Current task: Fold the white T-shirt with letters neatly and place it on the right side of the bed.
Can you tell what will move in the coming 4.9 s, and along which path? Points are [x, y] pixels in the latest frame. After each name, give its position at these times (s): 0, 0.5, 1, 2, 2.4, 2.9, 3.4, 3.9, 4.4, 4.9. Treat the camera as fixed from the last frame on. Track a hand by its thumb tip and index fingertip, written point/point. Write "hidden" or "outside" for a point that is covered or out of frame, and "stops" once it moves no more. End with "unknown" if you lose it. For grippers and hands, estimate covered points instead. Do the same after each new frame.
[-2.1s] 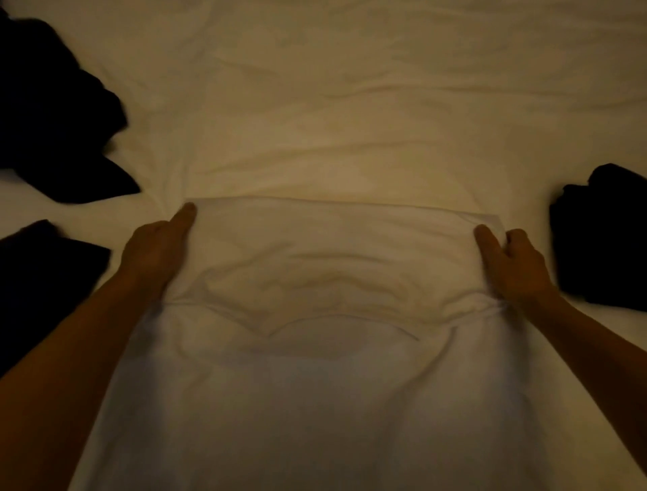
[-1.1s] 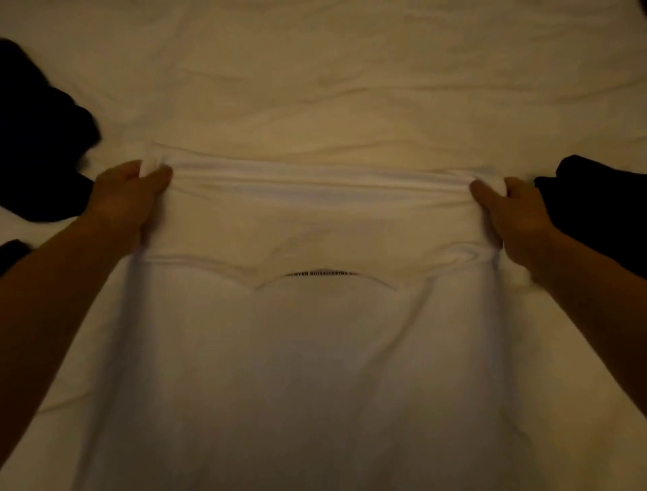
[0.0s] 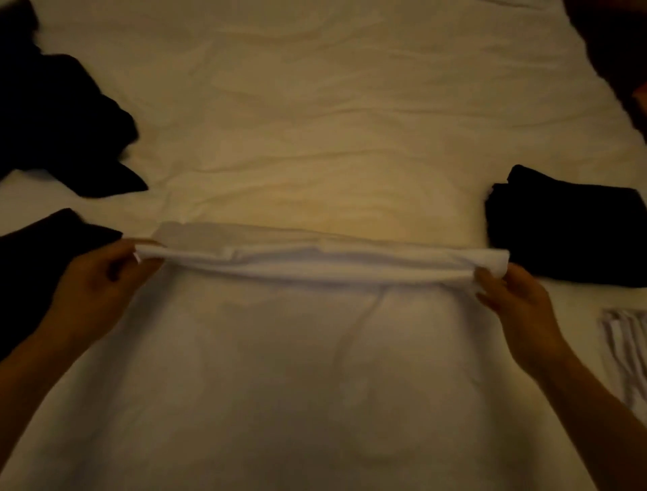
white T-shirt with letters: [318, 344] [313, 354] [314, 354] [310, 355] [311, 356] [311, 345] [311, 345] [313, 346] [317, 325] [316, 320]
left hand: [156, 258]/[161, 247] [162, 306]/[159, 289] [188, 245]/[168, 245] [168, 239]/[163, 243] [177, 240]/[172, 246] [189, 230]/[162, 221] [259, 265]/[246, 242] [180, 247]/[157, 252] [188, 219]/[174, 217] [189, 211]/[179, 211]
right hand: [483, 271]/[476, 265] [488, 322]/[481, 311] [451, 271]/[459, 274] [446, 260]/[452, 266] [446, 256]/[459, 263] [442, 242]/[462, 235] [378, 264]/[397, 253] [459, 267]/[472, 274] [462, 244]/[468, 256] [457, 237]/[458, 237]

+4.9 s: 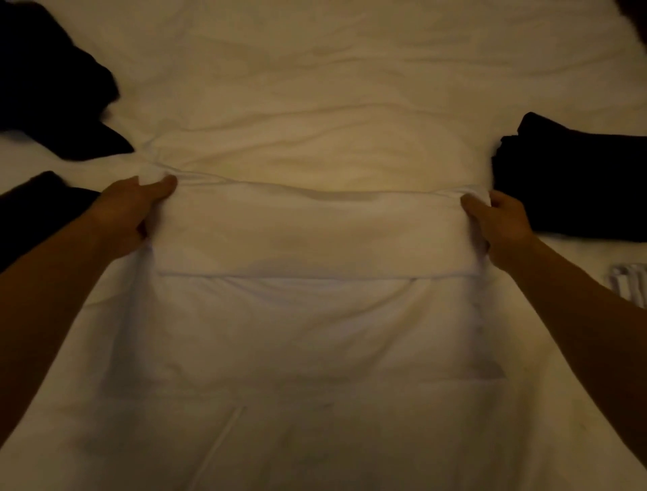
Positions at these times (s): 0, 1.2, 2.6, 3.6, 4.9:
white T-shirt with letters: [315, 283] [310, 344] [308, 331] stops
left hand: [178, 172]/[168, 173] [223, 369]/[213, 326] [160, 290]/[139, 276] [277, 337]/[251, 289] [309, 330]/[282, 290]
right hand: [462, 195]/[463, 194] [445, 366]/[441, 327] [471, 306]/[493, 300] [418, 339]/[437, 296] [464, 327]/[492, 323]

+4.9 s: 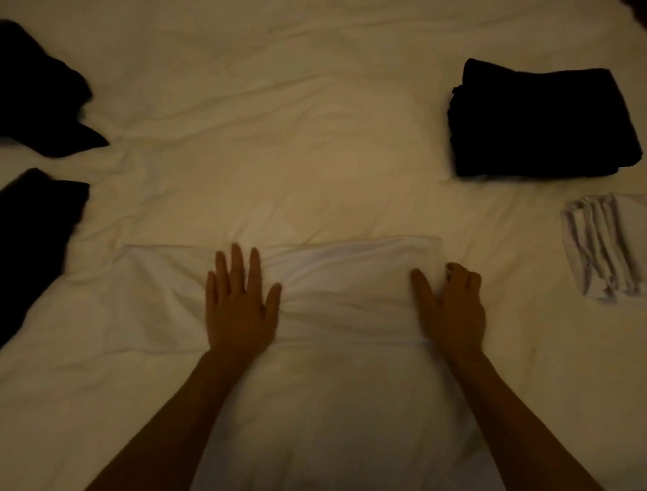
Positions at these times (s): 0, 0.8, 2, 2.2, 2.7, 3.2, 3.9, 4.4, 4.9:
white T-shirt with letters: [283, 296] [206, 295] [175, 301] [170, 303] [186, 304] [193, 308] [632, 327] outside outside
left hand: [275, 287]/[250, 254] [156, 286]/[143, 304] [94, 276]/[87, 258] [152, 288]/[138, 249] [133, 280]/[112, 263] [145, 271]/[154, 264] [559, 235]/[502, 204] outside outside/[587, 178]
right hand: [417, 271]/[448, 267] [231, 255]/[237, 249] [234, 317]/[256, 284] [210, 290]/[229, 258] [257, 273]/[290, 264] [262, 290]/[266, 292] outside outside outside

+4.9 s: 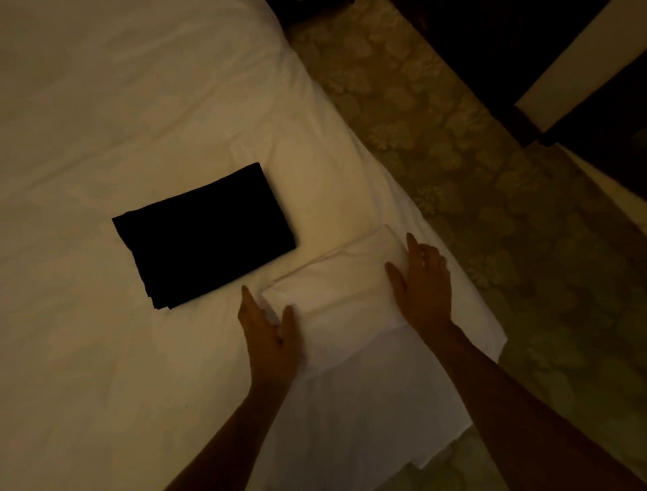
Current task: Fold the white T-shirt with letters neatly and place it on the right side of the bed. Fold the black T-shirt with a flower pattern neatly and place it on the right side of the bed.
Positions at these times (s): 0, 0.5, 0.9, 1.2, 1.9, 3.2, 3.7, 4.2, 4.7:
left hand: [292, 306]/[249, 288] [330, 313]/[304, 283] [230, 361]/[223, 338] outside outside unknown
right hand: [390, 263]/[410, 237] [370, 276]/[380, 244] [265, 307]/[274, 296] [35, 416]/[36, 404] outside unknown

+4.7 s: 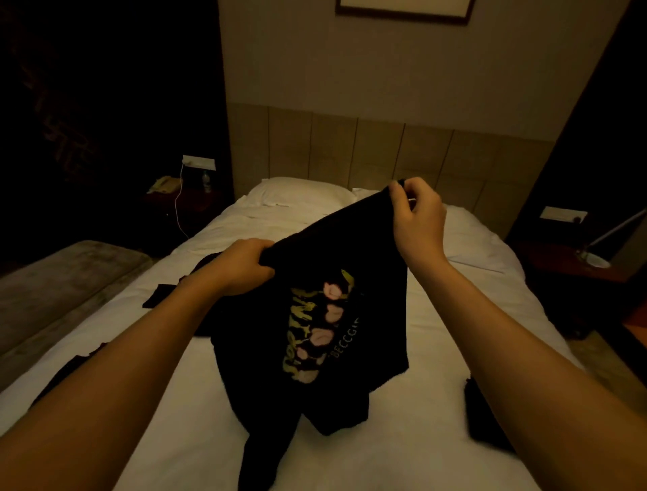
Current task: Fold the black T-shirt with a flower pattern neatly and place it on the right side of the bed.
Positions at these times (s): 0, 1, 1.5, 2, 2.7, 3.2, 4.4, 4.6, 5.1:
black T-shirt with flower print: [315, 329] [382, 373] outside outside outside hidden [305, 438] [312, 420] [315, 417]
left hand: [271, 271]/[280, 265] [373, 313]/[370, 288] [292, 337]/[305, 344] [421, 353]/[428, 363] [203, 340]/[225, 343] unknown
right hand: [394, 182]/[394, 201] [392, 245]/[383, 256] [509, 291]/[509, 259] [376, 397]/[394, 363] outside unknown

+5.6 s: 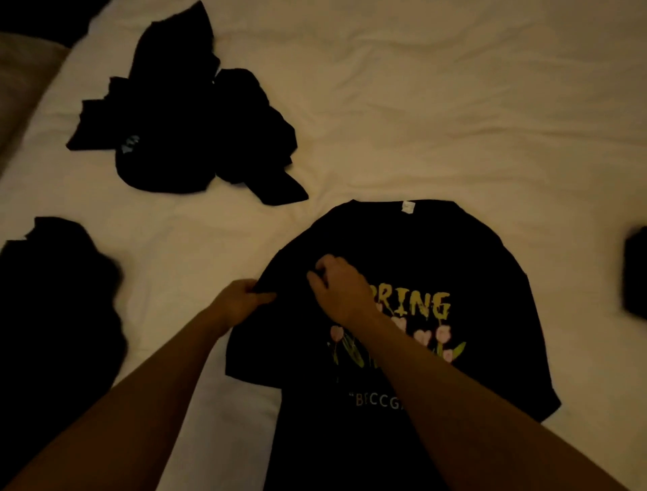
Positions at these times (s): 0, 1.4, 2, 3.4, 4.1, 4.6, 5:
black T-shirt with flower print: [396, 344] [371, 350] [366, 349] [377, 349] [379, 352] [372, 355] [366, 357]
left hand: [274, 297]/[271, 296] [177, 257]/[183, 257] [197, 260]/[198, 260] [298, 213]/[292, 214] [266, 240]/[259, 237] [205, 300]/[206, 296] [169, 279]/[176, 289]
right hand: [308, 270]/[318, 270] [201, 311]/[196, 315] [209, 312]/[203, 321] [244, 317]/[239, 327] [268, 372]/[254, 366] [232, 334]/[231, 334] [218, 356]/[206, 372]

